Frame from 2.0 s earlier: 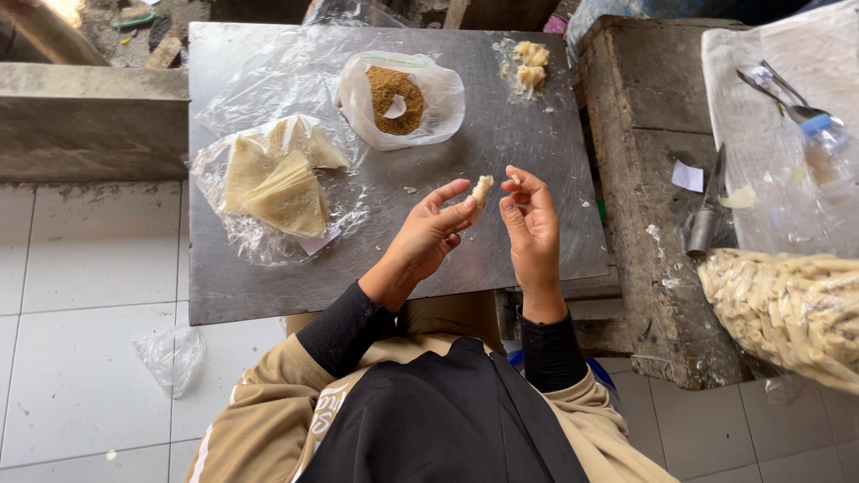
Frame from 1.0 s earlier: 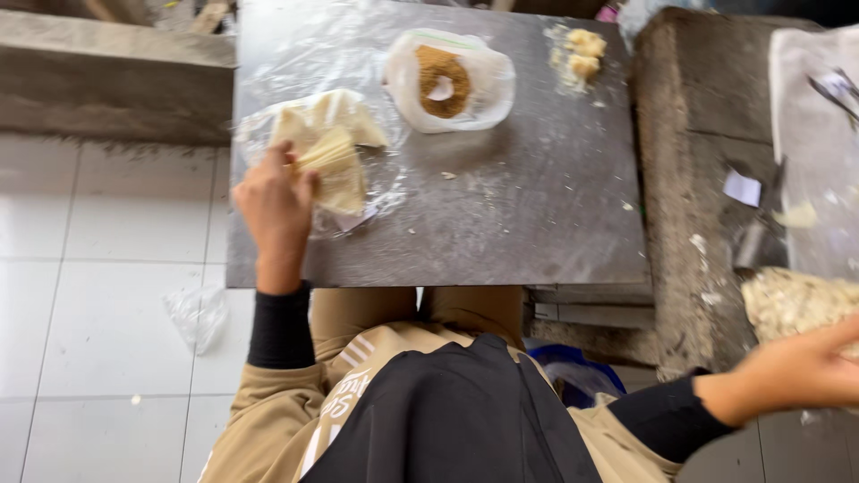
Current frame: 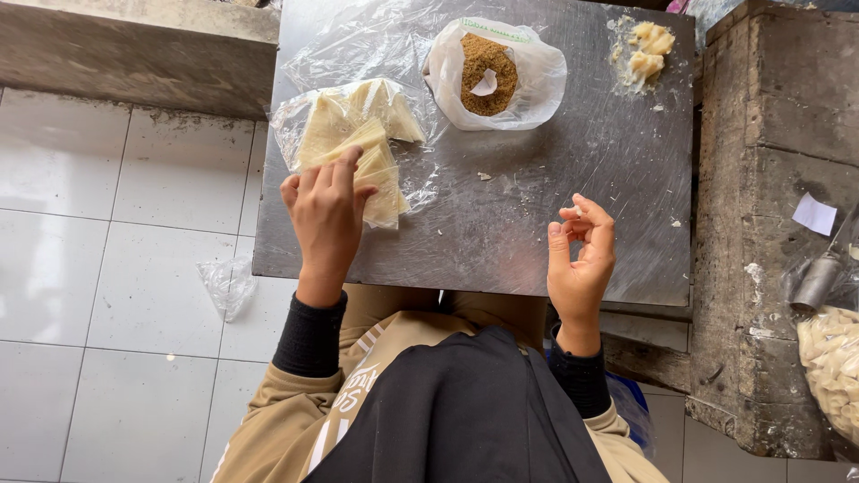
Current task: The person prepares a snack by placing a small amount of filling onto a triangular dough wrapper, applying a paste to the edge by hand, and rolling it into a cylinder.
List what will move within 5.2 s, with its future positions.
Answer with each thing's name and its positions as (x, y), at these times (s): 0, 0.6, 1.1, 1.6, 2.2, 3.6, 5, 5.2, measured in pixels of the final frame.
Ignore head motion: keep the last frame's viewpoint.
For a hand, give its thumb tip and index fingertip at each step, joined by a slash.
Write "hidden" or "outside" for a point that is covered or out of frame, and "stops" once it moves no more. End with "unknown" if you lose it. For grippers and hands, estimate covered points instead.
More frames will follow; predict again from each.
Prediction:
triangular dough wrapper: hidden hidden hidden (392, 199) (449, 266) (500, 220) stops
small white paper scoop: (485, 83) (485, 83) (485, 83) (485, 83) (485, 83) (485, 83) (488, 101) (487, 102)
left hand: (373, 182)/(353, 148) (357, 172)/(348, 146) (361, 197)/(346, 171) (383, 196)/(383, 175) (464, 261)/(483, 222) (480, 233)/(482, 207) stops
right hand: (552, 223)/(574, 200) (522, 228)/(539, 203) (496, 219)/(509, 194) (478, 220)/(489, 192) (525, 243)/(532, 200) (526, 199)/(508, 185) (491, 87)/(489, 63) (500, 88)/(492, 65)

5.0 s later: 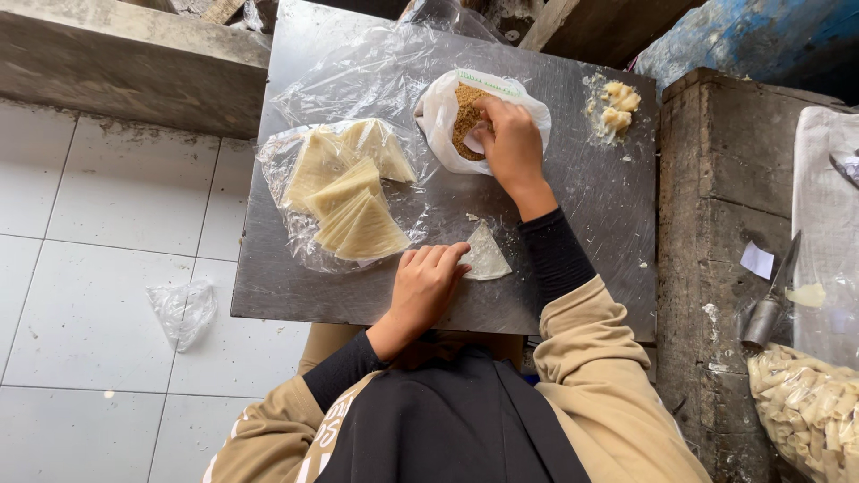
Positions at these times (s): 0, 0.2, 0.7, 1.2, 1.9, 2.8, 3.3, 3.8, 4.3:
small white paper scoop: (475, 140) (474, 140) (477, 128) (504, 148) (490, 252) (485, 140) stops
left hand: (467, 266)/(465, 245) (466, 266)/(464, 243) (469, 266)/(454, 236) (462, 265)/(457, 232) (459, 264)/(460, 233) (466, 268)/(470, 233) (475, 272)/(477, 233) (479, 273)/(482, 250) (468, 273)/(476, 264)
right hand: (478, 126)/(477, 104) (486, 128)/(480, 105) (478, 123)/(482, 101) (514, 139)/(524, 117) (493, 257)/(493, 242) (526, 221)/(527, 203) (501, 273)/(511, 264) (488, 271)/(495, 259) (484, 280)/(484, 262)

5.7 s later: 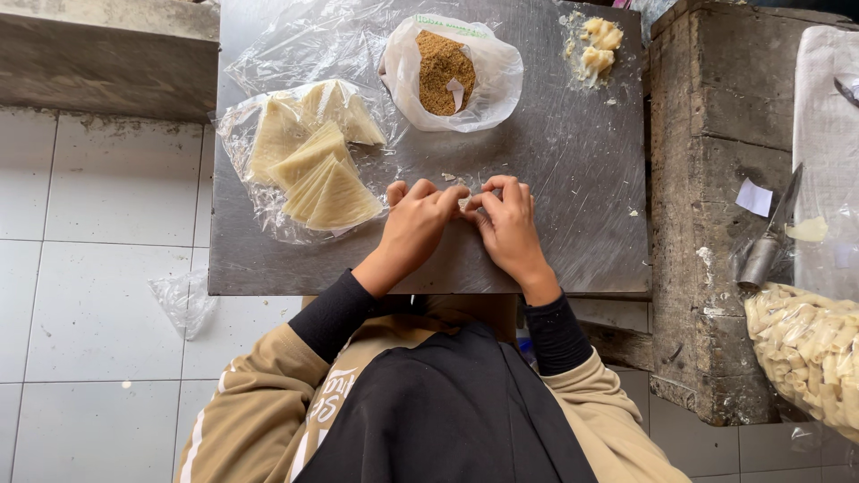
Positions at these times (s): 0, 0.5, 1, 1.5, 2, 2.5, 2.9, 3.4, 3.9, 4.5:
triangular dough wrapper: (463, 204) (461, 198) (458, 189) (455, 178) (452, 167) (455, 165) (439, 193) (435, 196) (435, 200) (436, 211)
left hand: (456, 210)/(462, 193) (455, 203)/(455, 187) (455, 193)/(455, 175) (457, 164)/(443, 137) (339, 176)/(327, 157) (415, 207)/(391, 165) (439, 207)/(422, 165) (433, 204)/(420, 165) (433, 211)/(418, 169) (446, 222)/(424, 177)
right hand: (469, 216)/(473, 207) (467, 204)/(469, 199) (464, 194)/(467, 189) (461, 159)/(473, 153) (459, 160)/(461, 155) (462, 172)/(462, 163) (449, 203)/(456, 195) (488, 184)/(466, 169) (485, 196)/(467, 189) (476, 223)/(454, 215)

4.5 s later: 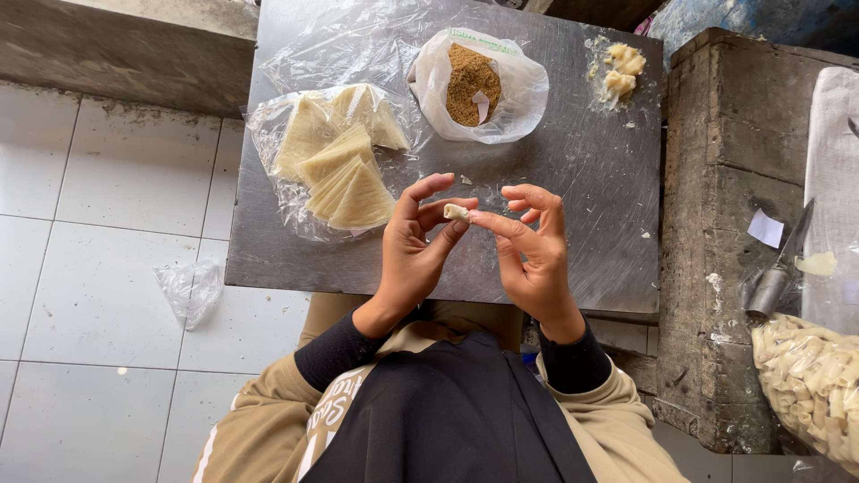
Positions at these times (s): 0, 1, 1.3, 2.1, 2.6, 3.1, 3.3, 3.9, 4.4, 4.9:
triangular dough wrapper: (459, 213) (462, 215) (461, 214) (679, 225) hidden hidden hidden hidden hidden hidden
triangular dough wrapper: hidden hidden hidden hidden hidden (434, 177) (468, 203) (480, 220) stops
left hand: (467, 225)/(448, 180) (462, 224)/(443, 183) (460, 223)/(440, 181) (421, 212)/(396, 167) (338, 221)/(315, 186) (453, 218)/(460, 193) (504, 255)/(522, 217) (463, 238)/(474, 213) (455, 250)/(472, 232) (456, 251)/(472, 233)
right hand: (496, 228)/(476, 218) (523, 219)/(499, 217) (507, 217)/(508, 189) (703, 273)/(734, 277) (840, 398)/(850, 406) (805, 280)/(821, 278) (646, 174)/(647, 145) (618, 129)/(598, 99) (507, 208)/(484, 193) (503, 202)/(495, 188)

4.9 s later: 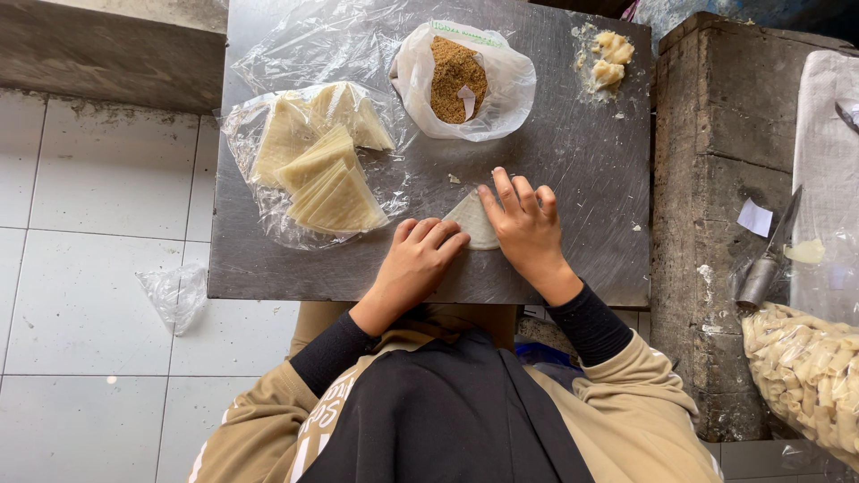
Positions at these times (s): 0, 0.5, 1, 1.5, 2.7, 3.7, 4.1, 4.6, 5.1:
small white paper scoop: (467, 101) (467, 101) (472, 102) (477, 103) (484, 190) (481, 103) (459, 98) stops
left hand: (448, 254)/(464, 235) (449, 248)/(460, 232) (445, 243)/(450, 222) (443, 241)/(446, 219) (446, 228)/(441, 192) (457, 231)/(461, 198) (464, 232)/(470, 200) (469, 229)/(474, 207) (466, 232)/(475, 206)
right hand: (494, 202)/(486, 188) (489, 95)/(487, 76) (477, 91)/(460, 70) (486, 84)/(475, 65) (490, 173)/(490, 148) (501, 83)/(500, 70) (498, 139)/(501, 109) (498, 245)/(506, 219) (482, 231)/(499, 205)

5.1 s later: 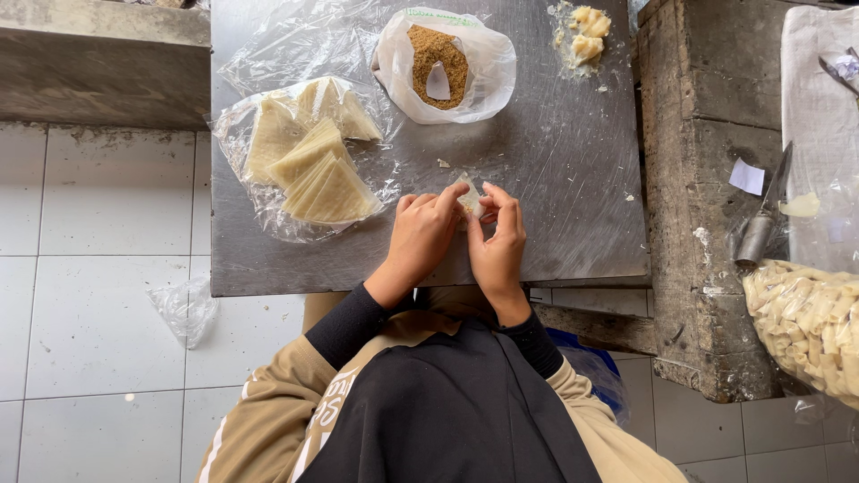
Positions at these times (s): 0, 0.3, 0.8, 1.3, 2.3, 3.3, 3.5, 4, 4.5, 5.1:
triangular dough wrapper: (470, 199) (470, 196) (467, 196) (469, 196) (470, 202) (466, 193) (464, 194) (463, 188) (461, 183) (631, 180)
left hand: (458, 214)/(463, 187) (459, 215)/(462, 186) (458, 215)/(462, 185) (457, 222)/(465, 190) (456, 214)/(463, 184) (453, 198)/(459, 183) (453, 199)/(457, 185) (456, 164)/(443, 121) (452, 185)/(457, 157) (404, 192)/(392, 160)
right hand: (472, 212)/(486, 184) (473, 214)/(489, 187) (468, 214)/(486, 186) (469, 219)/(483, 183) (471, 214)/(477, 181) (469, 203)/(482, 172) (469, 201)/(477, 173) (462, 165)/(488, 134) (467, 187)/(471, 155) (644, 190)/(670, 182)

